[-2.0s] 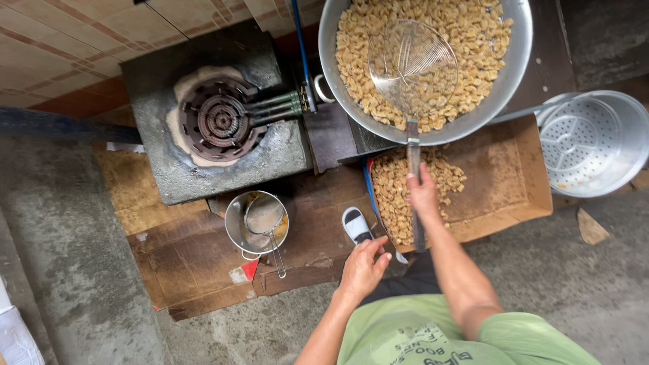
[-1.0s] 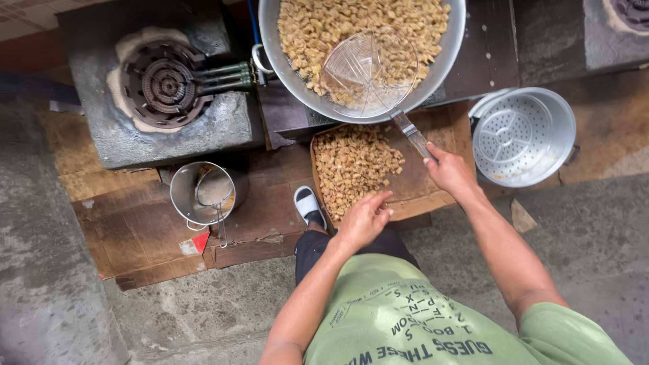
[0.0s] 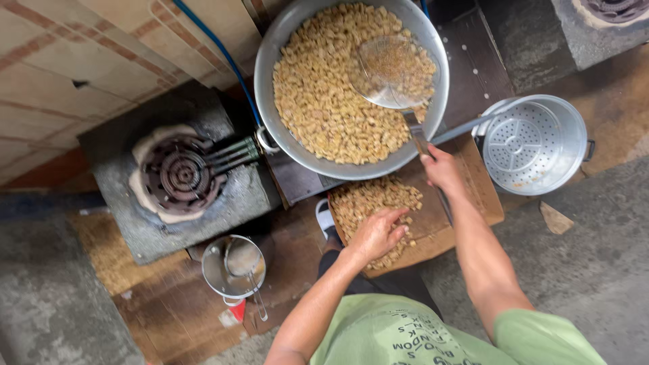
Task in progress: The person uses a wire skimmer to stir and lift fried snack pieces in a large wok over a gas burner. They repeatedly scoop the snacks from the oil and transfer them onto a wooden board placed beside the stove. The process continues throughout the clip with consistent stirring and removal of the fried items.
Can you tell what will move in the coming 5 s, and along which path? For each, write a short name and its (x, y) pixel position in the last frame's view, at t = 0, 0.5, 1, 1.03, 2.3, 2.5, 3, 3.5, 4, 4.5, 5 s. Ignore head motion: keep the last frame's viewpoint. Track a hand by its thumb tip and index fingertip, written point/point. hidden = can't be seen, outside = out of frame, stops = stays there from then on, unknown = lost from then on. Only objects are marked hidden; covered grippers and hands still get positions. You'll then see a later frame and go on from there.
long-handled wire skimmer: (399, 89) (367, 62) (331, 95) (332, 97) (376, 135) (397, 135) (407, 118) (386, 101) (375, 78) (342, 68) (330, 112)
left hand: (405, 230)/(405, 210) (367, 199)/(368, 181) (367, 217)/(367, 201) (369, 219)/(369, 203) (456, 254)/(447, 226) (462, 253)/(448, 226) (508, 237)/(491, 210) (513, 202)/(495, 181) (531, 192)/(504, 175) (502, 161)/(475, 146) (488, 151)/(459, 141)
right hand: (422, 152)/(427, 142) (392, 133)/(396, 122) (376, 155)/(378, 141) (376, 156)/(378, 142) (436, 174)/(429, 158) (468, 172)/(456, 154) (475, 151)/(467, 134) (445, 135)/(437, 122) (438, 100)/(428, 90) (409, 88)/(400, 78) (402, 109)/(390, 102)

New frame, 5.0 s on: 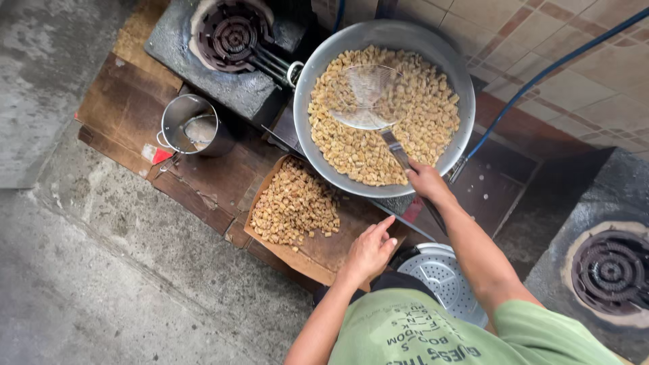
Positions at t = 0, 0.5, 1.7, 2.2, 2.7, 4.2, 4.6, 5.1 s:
long-handled wire skimmer: (374, 111) (366, 151) (412, 154) (426, 129) (407, 93) (386, 165) (384, 159) (444, 94)
left hand: (394, 241)/(393, 215) (398, 249)/(390, 219) (398, 278)/(402, 244) (420, 246)/(422, 213) (420, 232)/(415, 200) (377, 275)/(374, 241) (388, 273)/(388, 238) (399, 261)/(396, 227)
right hand: (408, 169)/(410, 158) (409, 204)/(410, 191) (434, 217)/(442, 204) (444, 186)/(448, 175) (433, 153)/(433, 145) (421, 223)/(423, 206) (413, 226)/(416, 228) (470, 180)/(480, 177)

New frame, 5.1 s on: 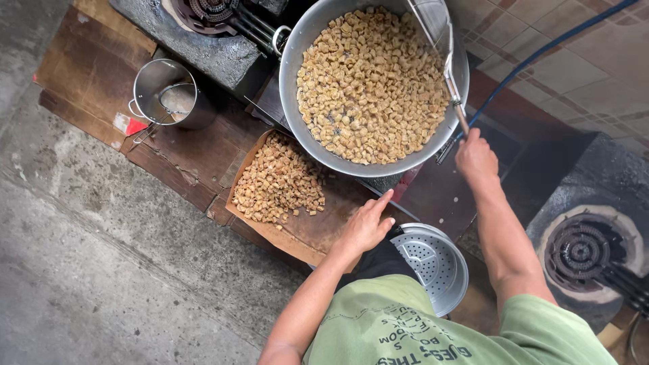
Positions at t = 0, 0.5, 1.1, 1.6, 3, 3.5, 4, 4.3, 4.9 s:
long-handled wire skimmer: (440, 51) (418, 83) (406, 84) (396, 80) (381, 87) (419, 63) (428, 110) (406, 94) (377, 82)
left hand: (391, 222)/(389, 189) (387, 222)/(382, 190) (384, 222)/(381, 188) (392, 212)/(385, 181) (384, 226)/(379, 193) (415, 219)/(410, 191) (403, 239)/(390, 205) (367, 224)/(365, 186) (362, 211)/(346, 175)
right hand: (462, 143)/(472, 140) (431, 157)/(440, 152) (433, 179)/(438, 178) (439, 140)/(444, 139) (423, 156)/(426, 161) (430, 159)/(439, 155) (403, 181)/(410, 183) (378, 168)/(384, 170) (357, 155)/(359, 158)

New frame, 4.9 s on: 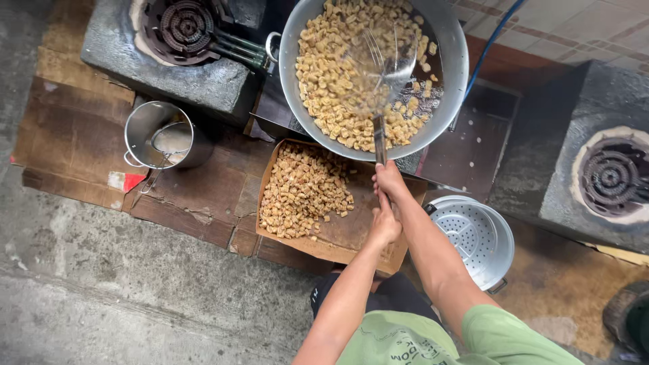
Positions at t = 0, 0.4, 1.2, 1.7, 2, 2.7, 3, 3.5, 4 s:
long-handled wire skimmer: (382, 87) (406, 86) (419, 118) (398, 84) (388, 89) (440, 117) (422, 140) (391, 101) (383, 96)
left hand: (404, 215)/(375, 184) (423, 217)/(401, 187) (355, 228)/(360, 197) (330, 224)/(337, 187) (334, 218)/(332, 184) (360, 243)/(370, 221) (315, 226)/(329, 206) (275, 172)/(296, 146) (277, 177)/(297, 148)
right hand: (377, 163)/(379, 165) (399, 166)/(405, 168) (371, 179)/(376, 182) (349, 166)/(356, 172) (349, 161)/(351, 166) (376, 193)/(384, 196) (348, 189)/(356, 194) (320, 145)/(326, 153) (320, 140)/(320, 146)

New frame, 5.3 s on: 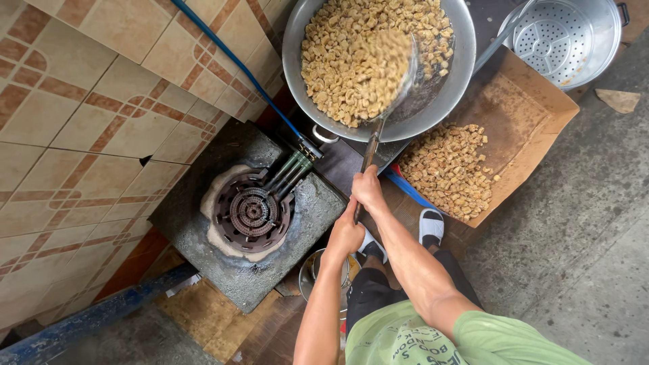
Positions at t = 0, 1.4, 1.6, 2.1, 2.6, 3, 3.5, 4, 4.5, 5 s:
long-handled wire skimmer: (392, 96) (436, 83) (429, 102) (421, 126) (422, 123) (435, 113) stops
left hand: (357, 225)/(353, 191) (466, 237)/(438, 208) (479, 255)/(440, 222) (426, 259)/(410, 230) (397, 251)/(387, 231) (423, 240)/(406, 216) (460, 223)/(437, 193) (463, 221)/(441, 190) (467, 225)/(447, 197) (471, 217)/(452, 190)
right hand: (358, 172)/(365, 173) (434, 186)/(436, 184) (436, 200)/(442, 196) (436, 220)/(443, 209) (458, 208)/(464, 200) (473, 198)/(483, 187) (481, 192)/(490, 180) (483, 188)/(493, 177) (489, 187)/(497, 174) (491, 186)/(499, 171)

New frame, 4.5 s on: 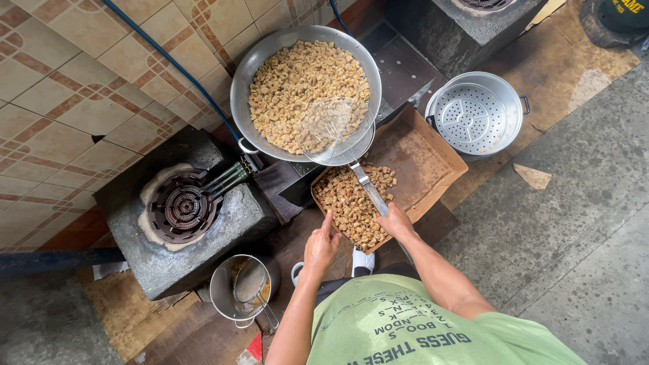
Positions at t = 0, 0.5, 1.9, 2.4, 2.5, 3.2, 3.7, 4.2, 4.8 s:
long-handled wire skimmer: (344, 146) (346, 147) (347, 149) (347, 149) (347, 151) (345, 150) (345, 133) (343, 108) (309, 81)
left hand: (338, 238)/(327, 212) (340, 231)/(330, 205) (345, 239)/(338, 221) (345, 244)/(336, 219) (344, 244)/(339, 224) (349, 246)/(337, 218) (344, 248)/(331, 222) (319, 212)/(314, 187) (299, 179)/(298, 154)
right hand: (379, 219)/(390, 210) (381, 218)/(393, 208) (383, 220)/(394, 206) (383, 220)/(393, 211) (383, 221)/(393, 212) (383, 223)/(394, 211) (380, 198)/(383, 185) (367, 167)/(372, 160) (334, 131)/(339, 125)

